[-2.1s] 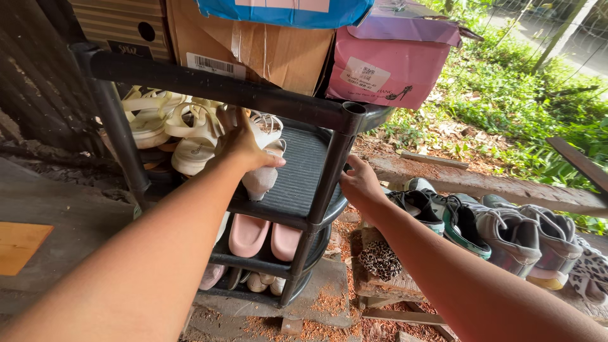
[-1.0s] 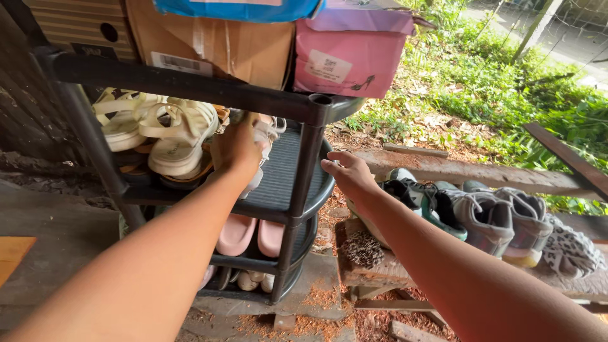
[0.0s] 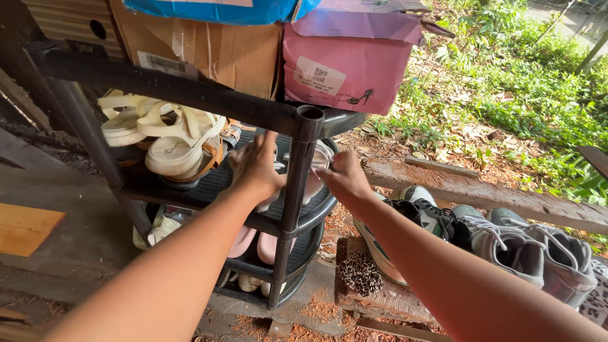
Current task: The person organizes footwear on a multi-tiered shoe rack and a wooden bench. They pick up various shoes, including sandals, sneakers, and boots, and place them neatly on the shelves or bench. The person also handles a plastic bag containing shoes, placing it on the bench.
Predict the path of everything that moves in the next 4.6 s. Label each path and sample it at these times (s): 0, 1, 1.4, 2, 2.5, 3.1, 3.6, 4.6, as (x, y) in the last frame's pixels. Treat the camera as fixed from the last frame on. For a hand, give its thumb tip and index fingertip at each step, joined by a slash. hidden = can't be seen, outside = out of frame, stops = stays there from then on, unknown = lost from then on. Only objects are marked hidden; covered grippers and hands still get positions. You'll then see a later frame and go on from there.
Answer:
pair of pale grey thin-strap sandals: (306, 173) (304, 166) (297, 170) (293, 169) (288, 171) stops
left hand: (300, 177)/(277, 137) (297, 175)/(275, 157) (298, 197)/(273, 164) (285, 204)/(256, 157) (277, 236)/(267, 191) (278, 237)/(266, 189) (277, 244)/(250, 196) (261, 234)/(261, 207)
right hand: (316, 171)/(335, 159) (318, 168)/(319, 165) (306, 173)/(305, 167) (312, 203)/(322, 156) (289, 210)/(313, 177) (293, 180)/(310, 175) (292, 188)/(309, 177) (297, 182)/(312, 175)

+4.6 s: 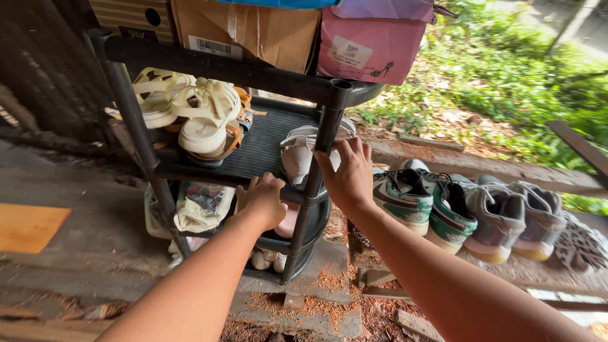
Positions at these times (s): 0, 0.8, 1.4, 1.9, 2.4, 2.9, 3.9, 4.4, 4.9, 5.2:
cream chunky sandal: (158, 96) (158, 96) (158, 96) (158, 96) (158, 98) (159, 102) (169, 104) (173, 102) (192, 106) (205, 114)
cream chunky sandal: (207, 116) (207, 116) (207, 116) (199, 117) (196, 116) (199, 115) (227, 113) (238, 109) (249, 111) (261, 116)
left hand: (284, 207)/(280, 185) (220, 159)/(227, 147) (165, 172)/(156, 120) (172, 168)/(145, 119) (172, 149)/(161, 127) (171, 123)/(164, 103) (206, 132)/(156, 112) (198, 110)/(172, 122) (215, 121)/(198, 136) (222, 126)/(225, 132)
right hand: (319, 154)/(329, 149) (285, 164)/(287, 153) (185, 156)/(187, 104) (189, 171)/(193, 127) (179, 171)/(184, 125) (185, 167)/(194, 126) (219, 149)/(232, 128) (216, 143)/(232, 126) (224, 145)/(245, 131) (234, 152)/(256, 139)

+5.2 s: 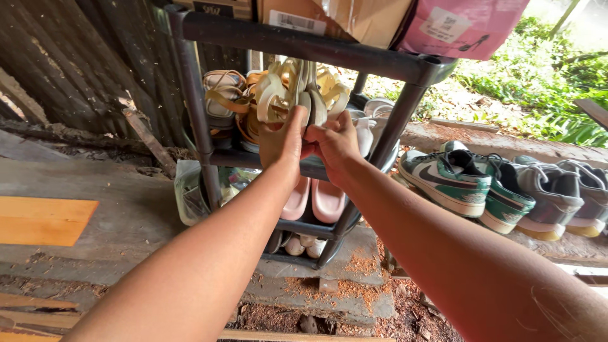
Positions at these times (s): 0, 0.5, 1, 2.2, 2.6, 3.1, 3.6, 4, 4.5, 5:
pair of pale grey thin-strap sandals: (371, 124) (371, 124) (371, 124) (371, 124) (371, 124) (366, 129) (368, 130) (378, 130) (394, 123) (393, 120)
cream chunky sandal: (281, 95) (304, 113) (305, 112) (313, 102) (314, 111) (314, 112) (317, 112) (318, 113) (325, 118) (330, 114)
cream chunky sandal: (326, 97) (343, 121) (342, 116) (345, 103) (344, 109) (345, 111) (343, 111) (346, 113) (350, 127) (350, 122)
left hand: (303, 106)/(294, 114) (314, 124)/(312, 136) (326, 131)/(309, 134) (345, 139)/(344, 124) (350, 136)/(343, 125) (341, 145)/(336, 126) (341, 144)/(339, 129) (335, 143)/(334, 123) (345, 154)/(325, 128) (351, 154)/(333, 125)
right hand: (307, 133)/(325, 120) (320, 145)/(333, 136) (329, 143)/(353, 108) (388, 156)/(387, 150) (401, 144)/(405, 119) (373, 146)/(370, 129) (362, 142)/(368, 118) (358, 138)/(354, 130) (376, 143)/(373, 134) (372, 138)/(371, 133)

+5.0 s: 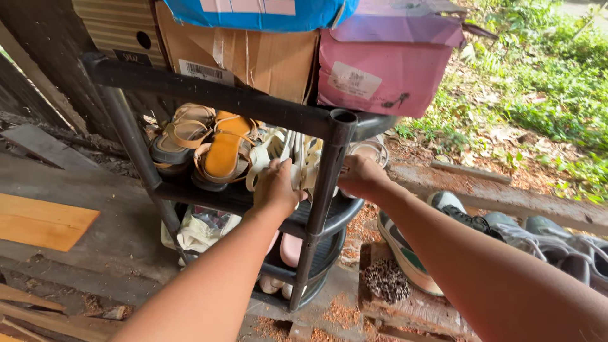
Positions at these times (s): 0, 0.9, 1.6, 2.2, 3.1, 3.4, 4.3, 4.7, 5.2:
pair of pale grey thin-strap sandals: (361, 160) (346, 157) stops
cream chunky sandal: (273, 152) (255, 154) (238, 155) (221, 153) (239, 152) (236, 150) (238, 151) (237, 152) (243, 151)
cream chunky sandal: (307, 160) (297, 157) (286, 158) (274, 152) (287, 155) (284, 154) (286, 154) (282, 155) (287, 154)
pair of orange-brown sandals: (226, 147) (226, 147) (226, 147) (226, 147) (218, 139) (218, 136) (212, 133) (227, 138) (246, 137)
left hand: (304, 194)/(289, 161) (277, 198)/(274, 164) (267, 211)/(269, 198) (222, 197)/(229, 181) (226, 181)/(216, 148) (229, 191)/(215, 143) (226, 179)/(202, 136) (244, 169)/(213, 149) (263, 174)/(233, 149)
right hand: (334, 179)/(337, 172) (334, 199)/(346, 165) (294, 212)/(302, 199) (247, 207)/(250, 174) (251, 218)/(251, 175) (252, 217)/(251, 176) (255, 213)/(264, 173) (254, 208)/(277, 158) (250, 207)/(284, 165)

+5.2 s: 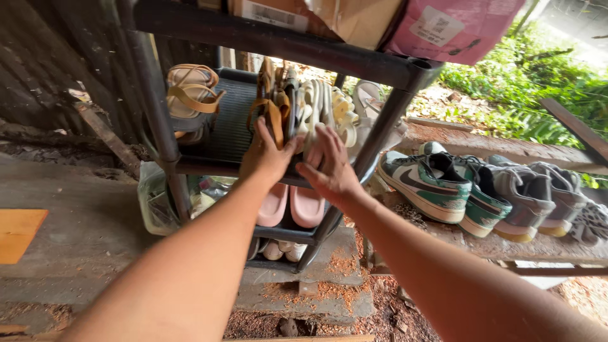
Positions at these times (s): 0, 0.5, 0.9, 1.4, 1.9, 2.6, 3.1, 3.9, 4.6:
pair of orange-brown sandals: (275, 103) (274, 103) (278, 100) (276, 100) (275, 105) (275, 106) (277, 102) (273, 100) (245, 98)
pair of tan-strap black-soled sandals: (191, 99) (191, 99) (191, 99) (191, 99) (192, 97) (199, 99) (226, 97) (229, 95) (194, 95)
left hand: (297, 139)/(255, 117) (294, 143)/(256, 115) (279, 143)/(256, 122) (216, 143)/(206, 90) (203, 142)/(202, 100) (201, 145)/(198, 105) (246, 125)/(194, 111) (245, 142)/(204, 86) (214, 152)/(191, 108)
right hand: (301, 170)/(322, 128) (307, 171)/(313, 135) (288, 133)/(293, 107) (256, 150)/(258, 119) (259, 160)/(261, 126) (257, 165)/(262, 123) (260, 168)/(263, 117) (250, 146)/(289, 102) (233, 147)/(267, 98)

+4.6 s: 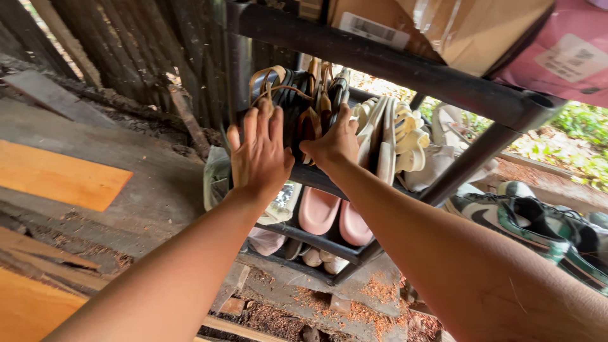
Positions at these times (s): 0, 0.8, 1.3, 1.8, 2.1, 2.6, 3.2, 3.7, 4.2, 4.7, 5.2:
cream chunky sandal: (371, 128) (371, 128) (371, 128) (371, 128) (358, 122) (364, 123) (325, 103) (350, 107) (350, 106) (342, 106) (351, 105)
cream chunky sandal: (401, 139) (401, 139) (401, 139) (401, 139) (392, 132) (414, 129) (368, 112) (377, 113) (372, 110) (365, 109) (371, 110)
pair of orange-brown sandals: (323, 103) (323, 102) (303, 100) (309, 96) (302, 88) (307, 94) (298, 99) stops
pair of tan-strap black-soled sandals: (281, 97) (280, 102) (265, 99) (267, 95) stops
left hand: (287, 152)/(275, 108) (270, 148)/(221, 96) (265, 130)/(196, 86) (264, 131)/(265, 97) (275, 155)/(302, 118) (308, 150)/(308, 119) (305, 147)/(327, 113) (351, 150)/(351, 127) (353, 151)/(357, 126) (354, 147)/(356, 116) (347, 161)/(361, 129)
right hand: (304, 149)/(345, 105) (302, 139)/(338, 105) (280, 141)/(321, 99) (289, 140)/(330, 94) (309, 151)/(314, 110) (366, 156)/(363, 134) (324, 149)/(341, 113) (354, 154)/(367, 127) (356, 143)/(355, 120) (358, 155)/(361, 122) (382, 157)/(373, 137)

